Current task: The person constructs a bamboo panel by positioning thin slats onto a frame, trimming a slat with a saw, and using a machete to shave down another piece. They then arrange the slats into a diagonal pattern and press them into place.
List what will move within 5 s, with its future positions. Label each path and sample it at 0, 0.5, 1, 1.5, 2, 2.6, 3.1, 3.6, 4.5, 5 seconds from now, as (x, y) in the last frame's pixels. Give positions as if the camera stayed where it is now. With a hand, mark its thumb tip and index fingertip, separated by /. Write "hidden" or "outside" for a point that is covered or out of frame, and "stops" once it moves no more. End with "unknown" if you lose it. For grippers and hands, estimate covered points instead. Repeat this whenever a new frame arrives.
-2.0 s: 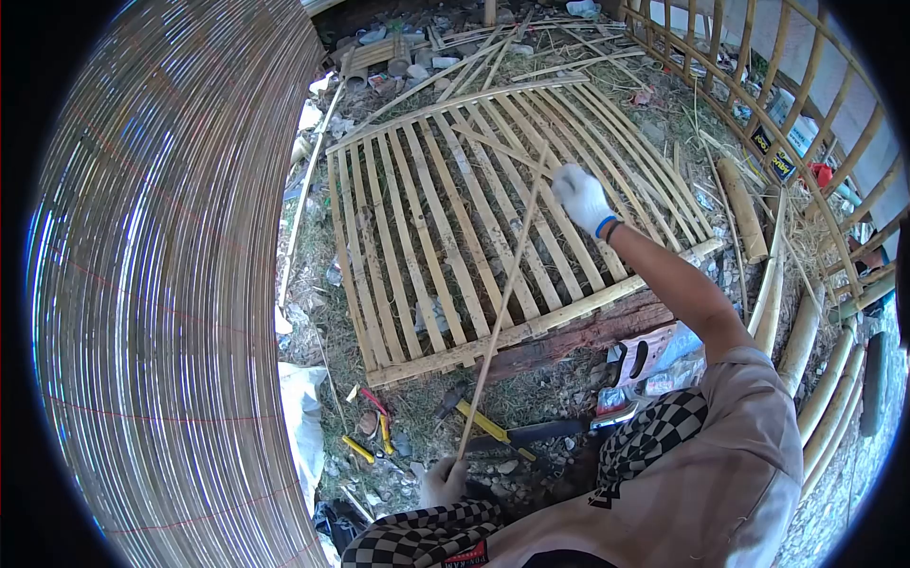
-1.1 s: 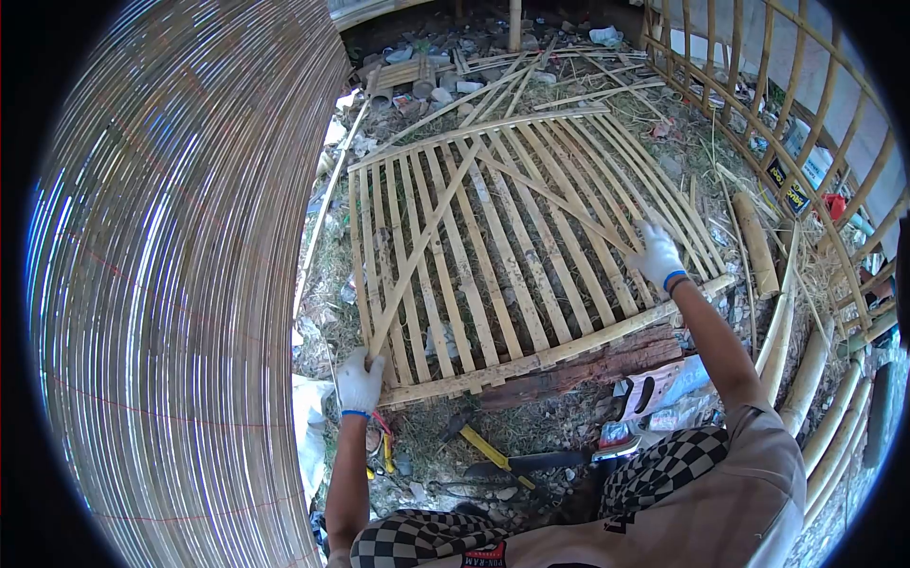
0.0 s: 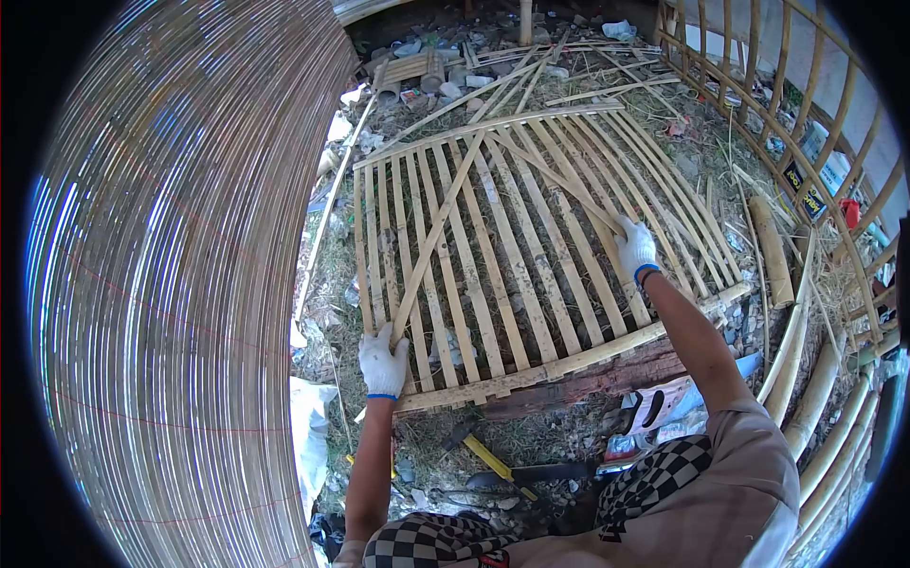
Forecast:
thin bamboo slat: (431, 241) (431, 241) (433, 239) (434, 229) (423, 214) (407, 243) stops
thin bamboo slat: (562, 182) (561, 181) (561, 177) (564, 159) (462, 284) (427, 330) (180, 363) (394, 480) (420, 497) (335, 531)
hand saw with wooden handle: (690, 392) (690, 392) (690, 392) (690, 392) (690, 392) (690, 392) (690, 392) (688, 401) (768, 388) (866, 357)
left hand: (403, 343)/(389, 326) (400, 344)/(389, 327) (402, 344)/(389, 324) (392, 339)/(377, 321) (318, 248)/(346, 242) (267, 211)/(301, 191) (177, 96)/(196, 117) (383, 386)/(398, 406) (392, 415)/(412, 434) (386, 397)/(391, 424)
right hand: (621, 239)/(620, 218) (621, 235)/(616, 216) (623, 228)/(619, 211) (663, 246)/(657, 224) (612, 372)/(605, 349) (551, 453)/(543, 439) (611, 397)/(626, 366) (632, 420)/(659, 380) (736, 397)/(760, 361) (795, 489)/(800, 470)

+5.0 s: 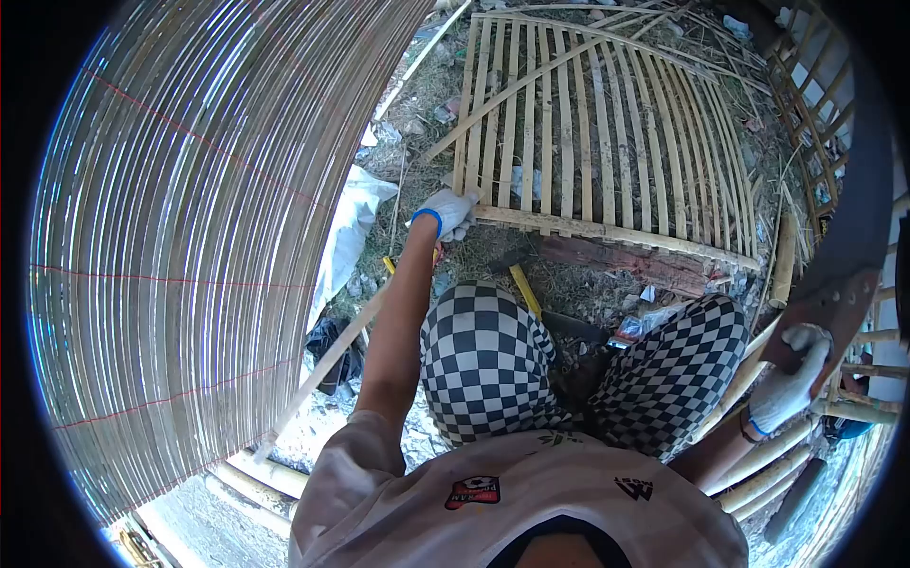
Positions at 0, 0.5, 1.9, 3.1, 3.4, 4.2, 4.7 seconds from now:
thin bamboo slat: (350, 335) (332, 336) (462, 309) (387, 281) (364, 289) (496, 235) (438, 206)
hand saw with wooden handle: (849, 263) (559, 231) (522, 228) (648, 219) (686, 231) (697, 226) (669, 229)
left hand: (476, 194)/(469, 223) (460, 206)/(448, 235) (469, 219)/(480, 243) (566, 178)/(564, 180) (533, 213)/(518, 223) (647, 345)/(632, 334) (523, 277)/(499, 267)
right hand: (805, 336)/(807, 325) (582, 291)/(584, 283) (550, 294)/(558, 296) (650, 277)/(642, 294) (681, 282)/(671, 300) (694, 289)/(684, 304) (672, 288)/(663, 297)

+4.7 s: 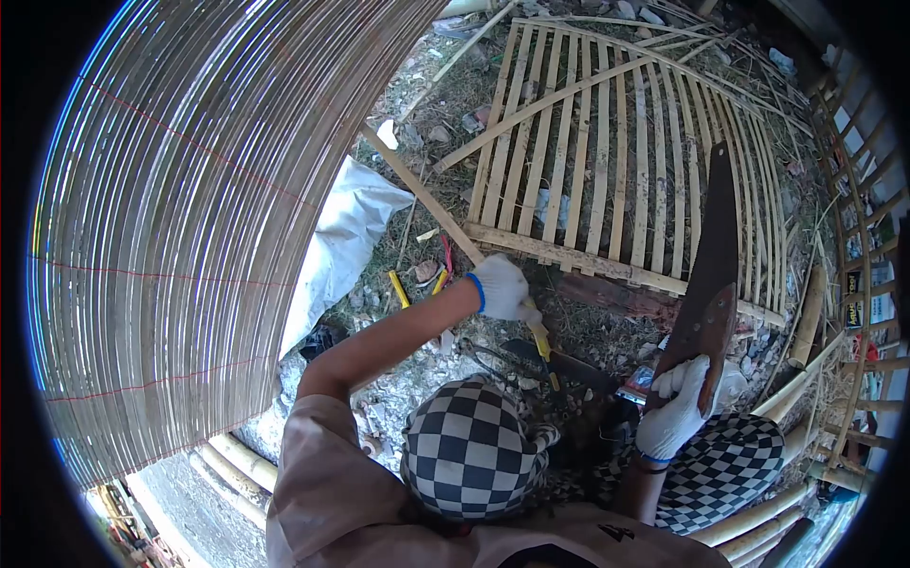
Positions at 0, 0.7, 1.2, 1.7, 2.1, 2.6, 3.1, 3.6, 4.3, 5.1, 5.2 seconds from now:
thin bamboo slat: (449, 224) (406, 172) (421, 182) (421, 182) (421, 183) (422, 183) (421, 181) (418, 180) (421, 185) (430, 194) (430, 194)
hand saw with wooden handle: (710, 291) (605, 274) (545, 291) (528, 287) (522, 285) (521, 291) (522, 299) (522, 288) (528, 305) (531, 305) (533, 311)
left hand: (534, 316)/(510, 300) (492, 230)/(469, 218) (495, 221)/(447, 208) (502, 230)/(476, 218) (501, 231)/(486, 226) (501, 233)/(490, 228) (504, 235)/(494, 227) stops
right hand: (701, 360)/(689, 368) (608, 353)/(609, 353) (548, 360)/(558, 364) (533, 362)/(540, 362) (523, 355)/(532, 345) (518, 369)/(526, 366) (520, 372)/(529, 373) (522, 370)/(527, 367) (524, 373)/(532, 375) (534, 374)/(545, 377) (540, 379)/(548, 381)

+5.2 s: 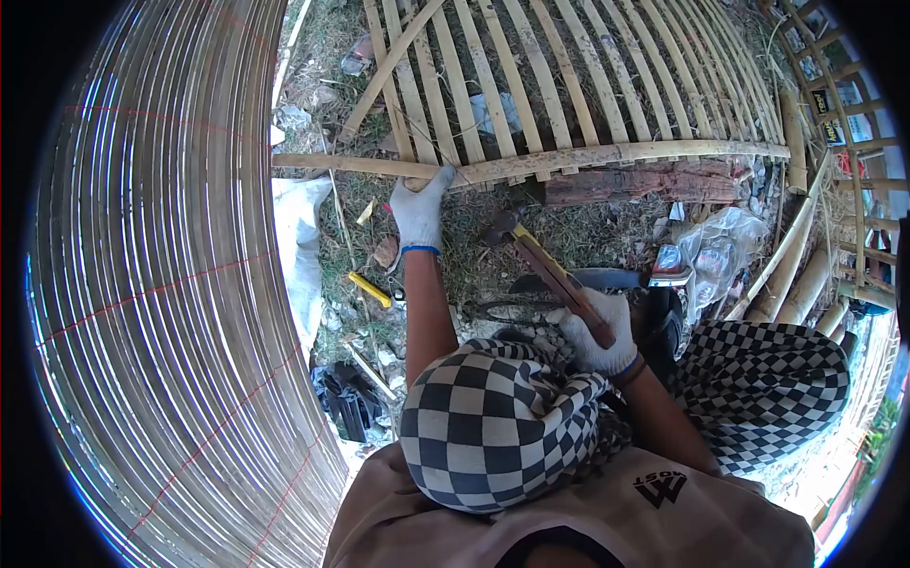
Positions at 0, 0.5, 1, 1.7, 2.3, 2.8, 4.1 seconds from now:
thin bamboo slat: (341, 163) (346, 165) (341, 167) (339, 171) (336, 172) (335, 174) (329, 177)
hand saw with wooden handle: (518, 241) (512, 234) (518, 232) (493, 218) (493, 227) (497, 226) (472, 208)
right hand: (558, 320)/(568, 314) (549, 312)/(559, 298) (562, 306)/(565, 298) (533, 295)/(546, 288) (529, 301)/(542, 290) (545, 301)/(554, 294) (519, 279)/(529, 275)

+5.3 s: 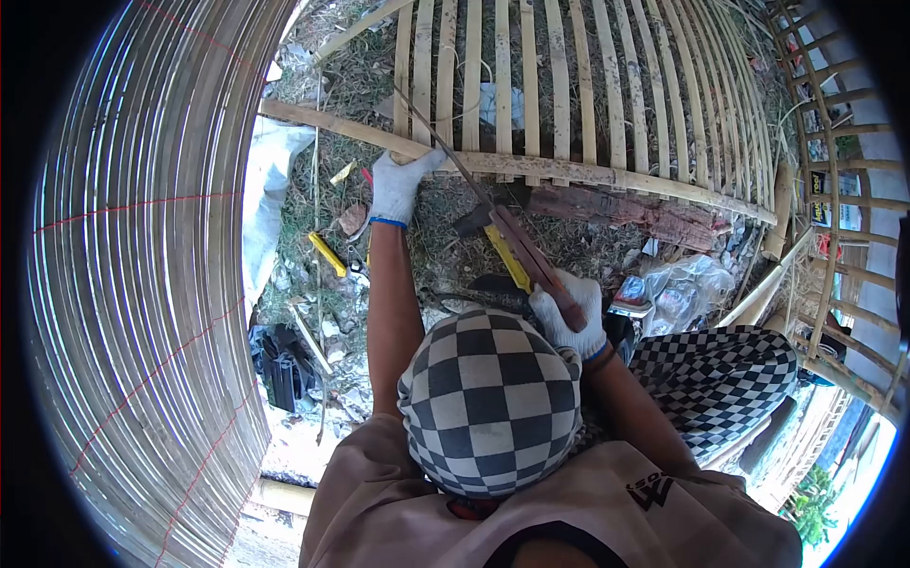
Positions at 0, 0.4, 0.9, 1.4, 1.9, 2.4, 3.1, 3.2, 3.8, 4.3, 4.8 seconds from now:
hand saw with wooden handle: (495, 210) (498, 219) (594, 175) (531, 199) (517, 216) (503, 232) (485, 195) (492, 213) (482, 200) (469, 191) (478, 212)
left hand: (437, 150)/(428, 145) (436, 151)/(427, 143) (415, 140)/(374, 133) (421, 137)/(360, 142) (435, 149)/(418, 140) (435, 150)/(417, 140) (437, 148)/(420, 138) (434, 149)/(417, 142) stops
right hand: (519, 286)/(525, 284) (528, 303)/(548, 297) (602, 269)/(604, 272) (551, 303)/(557, 304) (538, 311)/(542, 309) (530, 321)/(537, 317) (516, 287)/(524, 292) (515, 298)/(523, 299) (508, 286)/(513, 292) (489, 269)/(496, 268) (500, 298)/(506, 290)

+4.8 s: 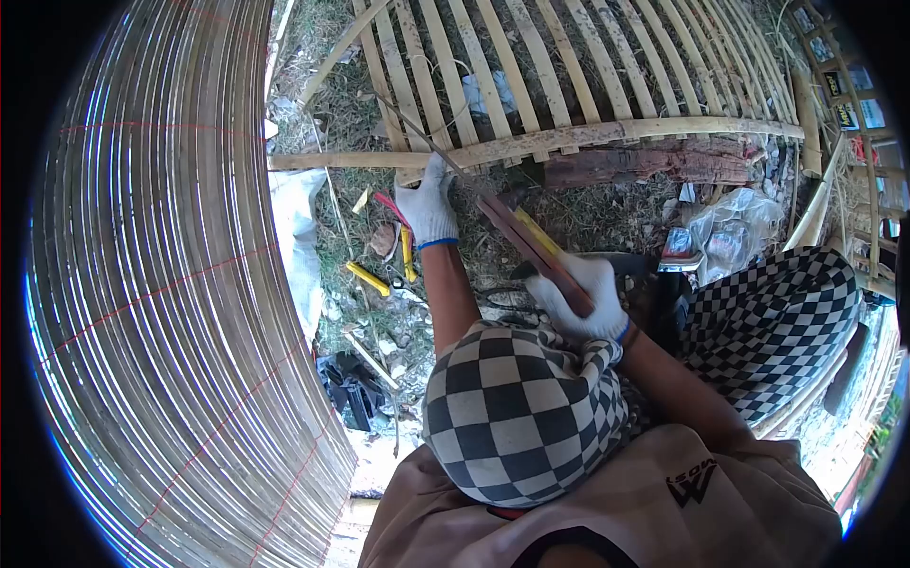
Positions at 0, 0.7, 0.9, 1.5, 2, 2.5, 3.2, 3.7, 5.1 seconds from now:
hand saw with wooden handle: (488, 203) (497, 210) (463, 178) (513, 221) (460, 176) (509, 229) (519, 239) (498, 214) (500, 183)
right hand: (529, 283)/(536, 273) (537, 286)/(544, 286) (492, 248)/(504, 245) (557, 281)/(544, 271) (495, 243)/(508, 238) (545, 297)/(548, 294) (557, 316)/(563, 304) (538, 295)/(549, 291) (548, 268)/(564, 274)

